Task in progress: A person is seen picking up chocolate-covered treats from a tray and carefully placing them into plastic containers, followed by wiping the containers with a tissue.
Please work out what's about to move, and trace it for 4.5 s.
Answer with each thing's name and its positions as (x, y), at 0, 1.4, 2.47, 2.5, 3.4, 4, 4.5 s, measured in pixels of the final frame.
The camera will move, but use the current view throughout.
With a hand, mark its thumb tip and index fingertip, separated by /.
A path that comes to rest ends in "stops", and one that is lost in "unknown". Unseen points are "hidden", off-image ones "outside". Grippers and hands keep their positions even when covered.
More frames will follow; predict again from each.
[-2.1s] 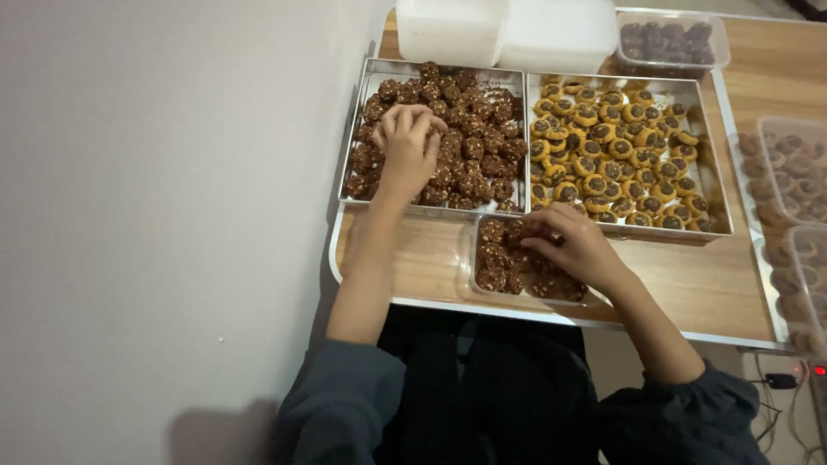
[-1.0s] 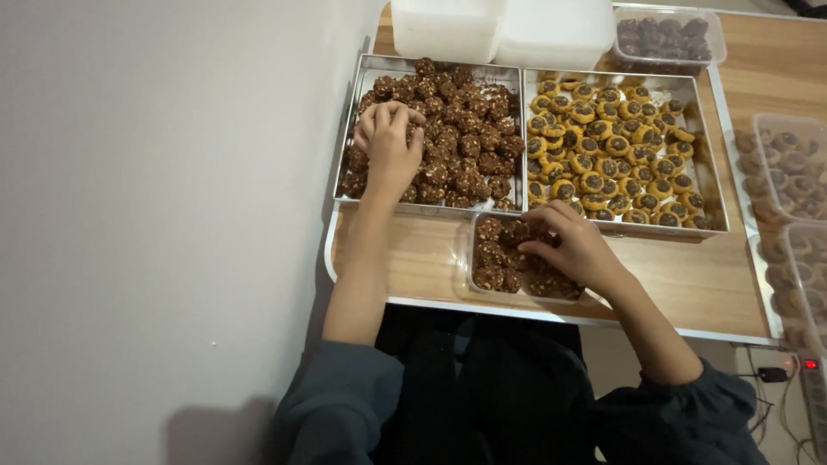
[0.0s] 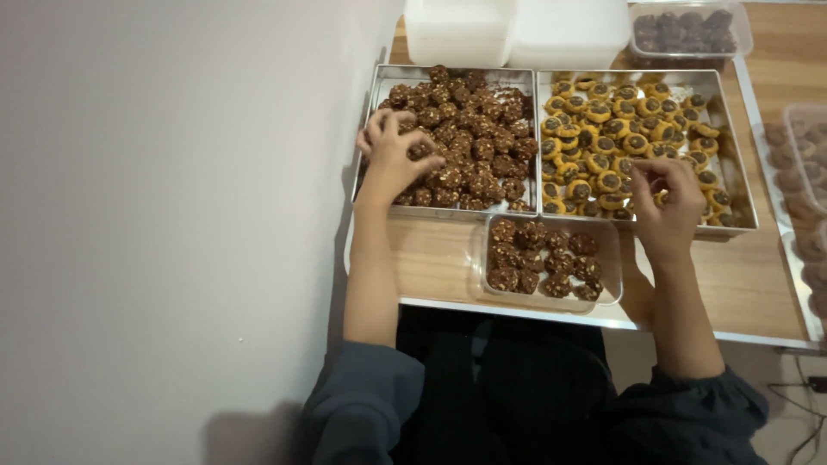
chocolate nut ball: (417, 151) (560, 222) (558, 235) stops
left hand: (446, 162)/(436, 156) (551, 227)/(545, 202) (528, 246)/(526, 220) (529, 246)/(526, 220) (527, 243)/(518, 218) (452, 121)/(448, 111) (416, 144)/(406, 143)
right hand: (636, 169)/(636, 165) (569, 228)/(575, 210) (560, 249)/(562, 223) (560, 248)/(562, 222) (573, 236)/(575, 219) (642, 194)/(642, 188) (640, 194)/(640, 189)

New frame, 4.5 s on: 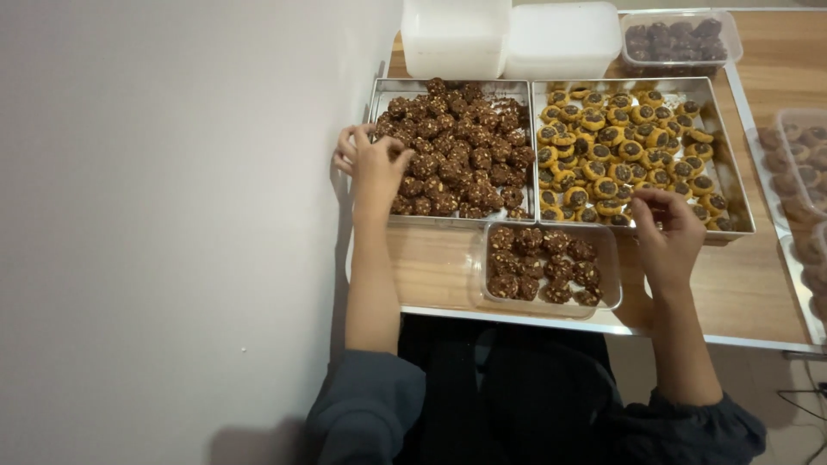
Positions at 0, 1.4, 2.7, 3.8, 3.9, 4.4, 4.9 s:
chocolate nut ball: (394, 154) (552, 213) (582, 245) stops
left hand: (415, 155)/(405, 154) (549, 228)/(547, 197) (534, 247)/(543, 234) stops
right hand: (636, 200)/(635, 194) (553, 228)/(560, 201) (594, 251)/(593, 232) (582, 257)/(590, 233) (582, 256)/(590, 232) (576, 255)/(586, 232) (574, 254)/(587, 232)

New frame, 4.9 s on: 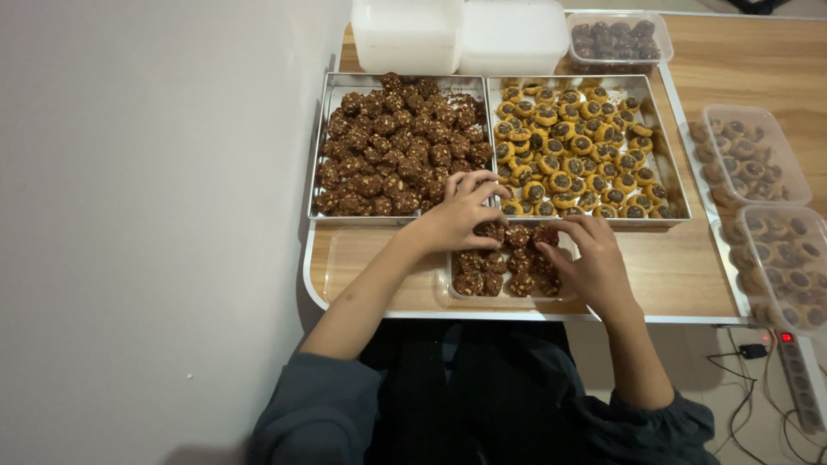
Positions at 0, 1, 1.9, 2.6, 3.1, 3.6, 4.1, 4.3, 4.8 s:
left hand: (499, 247)/(503, 224) (492, 248)/(486, 222) (494, 255)/(489, 226) (495, 254)/(489, 224) (452, 151)/(450, 140) (315, 132)/(319, 116) (360, 142)/(340, 130) (362, 145)/(346, 137) (362, 145)/(346, 140)
right hand: (536, 247)/(547, 225) (537, 249)/(545, 229) (537, 249)/(546, 227) (540, 248)/(548, 228) (637, 203)/(639, 192) (637, 206)/(631, 199) (632, 203)/(627, 199) stops

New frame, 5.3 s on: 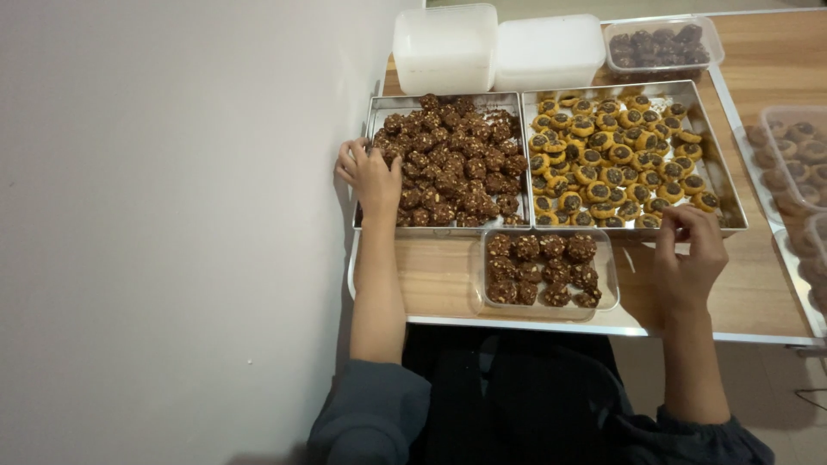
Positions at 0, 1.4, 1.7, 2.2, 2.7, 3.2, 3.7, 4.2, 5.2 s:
chocolate nut ball: (392, 155) (547, 229) (541, 248) (532, 270) stops
left hand: (400, 158)/(385, 159) (546, 242)/(543, 215) (523, 256)/(529, 234) (513, 275)/(525, 247) (513, 277)/(525, 248) (514, 276)/(526, 247) (513, 224)/(511, 210) (382, 158)/(388, 145) (413, 173)/(391, 153)
right hand: (670, 216)/(665, 210) (556, 233)/(559, 216) (551, 255)/(556, 236) (535, 273)/(540, 257) (536, 279)/(542, 265) (536, 285)/(540, 264) (593, 250)/(601, 236) (687, 231)/(688, 223) (679, 230)/(680, 222)

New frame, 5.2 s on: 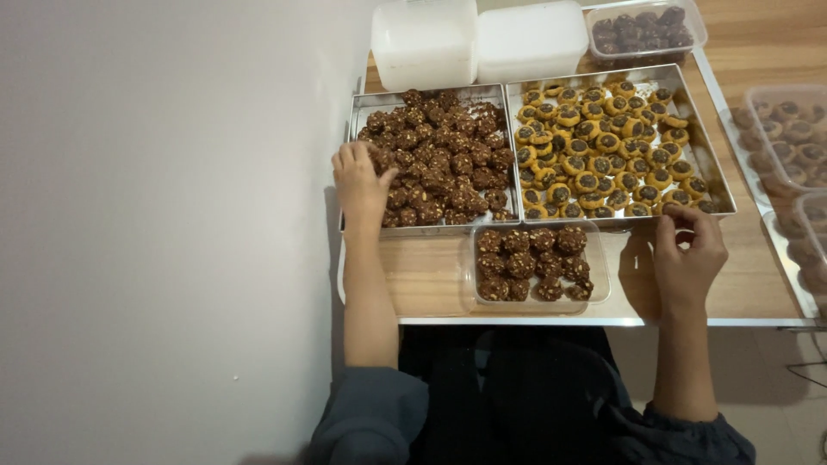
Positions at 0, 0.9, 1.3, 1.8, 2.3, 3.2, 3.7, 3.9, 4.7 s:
chocolate nut ball: (381, 160) (553, 236) (559, 242) (553, 263) stops
left hand: (398, 172)/(374, 152) (561, 252)/(557, 211) (563, 262)/(551, 226) (535, 270)/(538, 251) (536, 268)/(533, 256) (537, 256)/(533, 253) (489, 183)/(494, 174) (398, 150)/(395, 139) (373, 169)/(359, 167)
right hand: (668, 217)/(668, 209) (564, 257)/(574, 238) (569, 259)/(575, 236) (570, 267)/(563, 250) (565, 263)/(557, 249) (568, 262)/(559, 250) (665, 218)/(661, 209) (695, 220)/(699, 200) (686, 221)/(686, 210)

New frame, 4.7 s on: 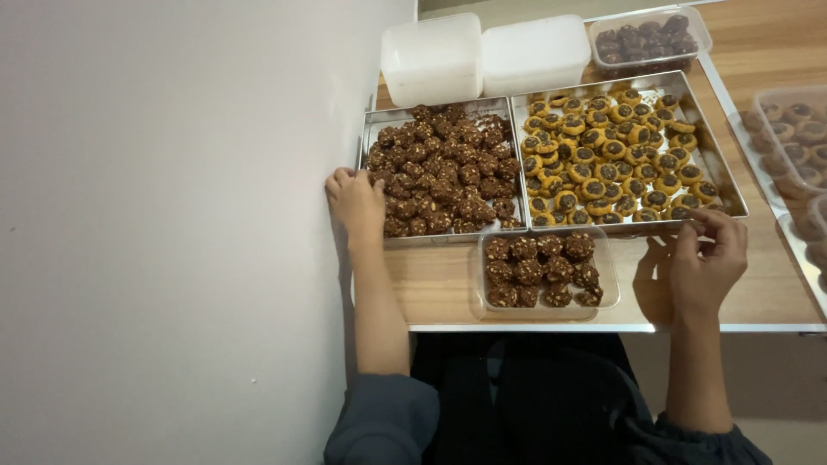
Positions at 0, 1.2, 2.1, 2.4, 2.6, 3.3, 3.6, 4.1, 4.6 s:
chocolate nut ball: hidden (415, 153) (414, 154) (413, 153) (420, 148) (564, 206) (585, 229) (585, 270) (581, 272)
left hand: (382, 182)/(369, 180) (434, 166)/(430, 159) (437, 168)/(431, 160) (438, 170)/(428, 159) (445, 171)/(436, 151) (536, 303)/(570, 228) (551, 323)/(578, 256) (557, 285)/(559, 261) (556, 282)/(556, 262)
right hand: (693, 225)/(692, 214) (691, 226)/(688, 216) (691, 225)/(686, 215) (691, 224)/(685, 215) (692, 223)/(688, 215) (585, 235)/(596, 205) (590, 240)/(599, 218) (596, 269)/(587, 254) (585, 267)/(582, 253)

